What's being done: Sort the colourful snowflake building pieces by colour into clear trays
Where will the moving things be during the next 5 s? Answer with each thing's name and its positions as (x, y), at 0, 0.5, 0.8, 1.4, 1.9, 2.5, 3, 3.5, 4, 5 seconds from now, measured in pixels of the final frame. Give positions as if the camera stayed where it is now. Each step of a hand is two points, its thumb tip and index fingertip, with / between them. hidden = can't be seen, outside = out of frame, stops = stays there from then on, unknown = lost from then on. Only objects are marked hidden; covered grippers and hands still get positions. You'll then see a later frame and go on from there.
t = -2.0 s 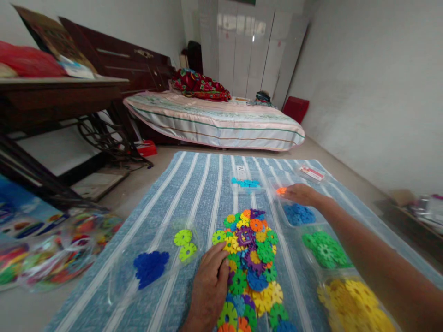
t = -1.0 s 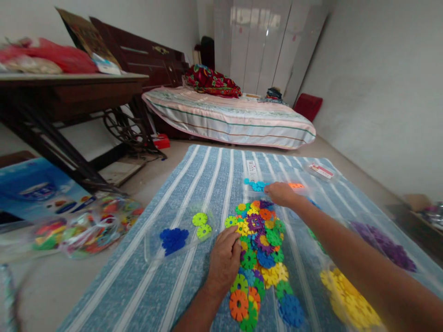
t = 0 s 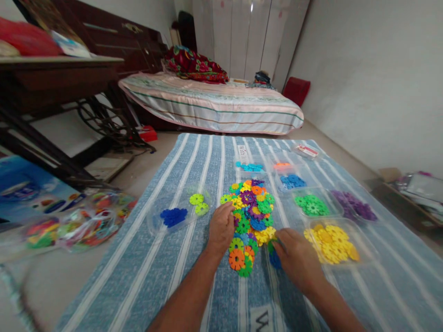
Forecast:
blue snowflake piece: hidden hidden hidden (278, 259) (278, 261) (299, 175) hidden hidden hidden hidden
right hand: (277, 242)/(273, 242) (282, 268)/(281, 251) (284, 268)/(279, 250) (300, 191)/(306, 178) (284, 269)/(277, 262) (307, 184)/(308, 180) (278, 251)/(279, 248) (283, 247)/(289, 253) (281, 224)/(279, 224) (299, 216)/(296, 210)

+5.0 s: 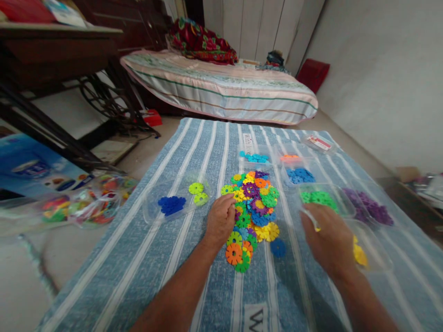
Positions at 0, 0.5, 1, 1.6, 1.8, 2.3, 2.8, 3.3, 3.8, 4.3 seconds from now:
green snowflake piece: (242, 263) (243, 262) (252, 257) hidden hidden hidden hidden hidden hidden hidden
orange snowflake piece: (234, 254) (234, 254) (234, 254) (234, 254) (228, 260) (243, 253) (288, 185) hidden hidden hidden
yellow snowflake piece: hidden hidden (246, 254) (246, 254) (246, 254) (246, 254) (246, 254) (246, 254) (243, 257) (259, 238)
right hand: (304, 215)/(301, 208) (243, 266)/(243, 249) (258, 258)/(254, 253) (248, 251)/(247, 241) (229, 259)/(226, 250) (245, 261)/(241, 270) (291, 179)/(289, 184) (277, 194)/(273, 196) (244, 258)/(241, 251) (265, 234)/(259, 238)

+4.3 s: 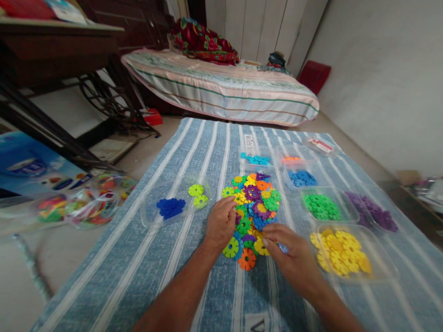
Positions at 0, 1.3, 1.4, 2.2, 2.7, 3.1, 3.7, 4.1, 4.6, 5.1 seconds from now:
orange snowflake piece: (247, 259) (247, 259) (247, 259) (245, 258) (262, 242) (289, 156) hidden hidden hidden hidden
blue snowflake piece: (282, 248) (282, 248) (282, 248) (282, 248) (282, 248) (282, 248) (282, 248) (283, 257) (288, 260) (315, 182)
right hand: (267, 240)/(261, 244) (280, 243)/(273, 242) (291, 240)/(285, 239) (245, 259)/(243, 247) (267, 237)/(266, 242) (303, 159)/(302, 159) (273, 250)/(273, 234) (280, 260)/(281, 247) (292, 259)/(297, 272) (311, 186)/(309, 184)

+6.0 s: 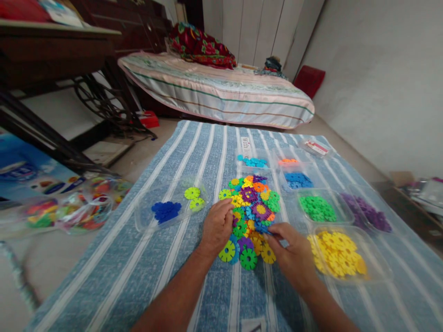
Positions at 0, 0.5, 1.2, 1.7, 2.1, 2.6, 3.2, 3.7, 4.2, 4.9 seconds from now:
blue snowflake piece: (263, 228) (275, 223) hidden hidden hidden hidden hidden hidden hidden hidden
blue snowflake piece: hidden (261, 255) (260, 256) (264, 256) (286, 207) hidden hidden hidden hidden hidden
purple snowflake piece: (261, 210) (261, 210) (261, 210) (261, 210) (261, 210) (261, 210) (262, 212) (268, 220) (353, 197) (360, 200)
right hand: (268, 235)/(265, 235) (283, 215)/(278, 219) (264, 263)/(260, 252) (269, 252)/(271, 259) (292, 202)/(294, 210) (263, 221)/(262, 224) (265, 222)/(262, 223) (278, 220)/(277, 233) (361, 206)/(356, 210) (286, 226)/(281, 226)

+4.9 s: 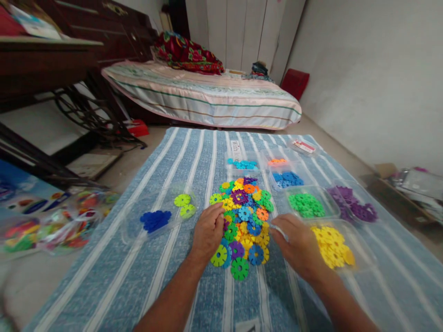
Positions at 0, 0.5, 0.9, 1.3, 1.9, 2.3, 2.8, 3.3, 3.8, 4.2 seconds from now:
blue snowflake piece: (254, 227) (254, 222) (288, 177) hidden hidden hidden hidden hidden hidden hidden
orange snowflake piece: (262, 214) (262, 214) (262, 214) (263, 214) (261, 212) (261, 213) (260, 220) (273, 161) hidden hidden
right hand: (276, 227)/(271, 227) (259, 232)/(254, 235) (292, 184)/(292, 182) (266, 218)/(262, 217) (264, 216)/(264, 220) (263, 217)/(263, 221) (263, 223)/(263, 228) (280, 157)/(282, 156) (262, 242)/(260, 243) (263, 264)/(259, 250)

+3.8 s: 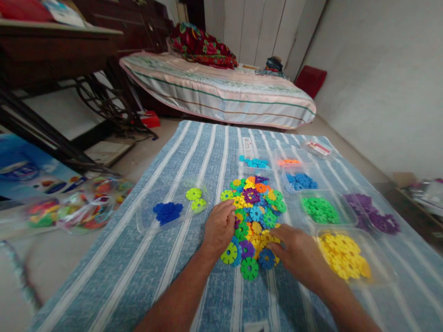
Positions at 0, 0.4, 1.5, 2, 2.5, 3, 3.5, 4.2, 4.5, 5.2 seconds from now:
yellow snowflake piece: (271, 239) (271, 239) (269, 239) (283, 231) hidden hidden hidden hidden hidden hidden
right hand: (273, 242)/(270, 243) (272, 265)/(268, 250) (268, 244)/(266, 234) (296, 242)/(290, 237) (277, 260)/(280, 248) (284, 261)/(283, 266) (298, 258)/(296, 249) (278, 259)/(274, 261) (336, 250)/(337, 245) (280, 247)/(275, 247)

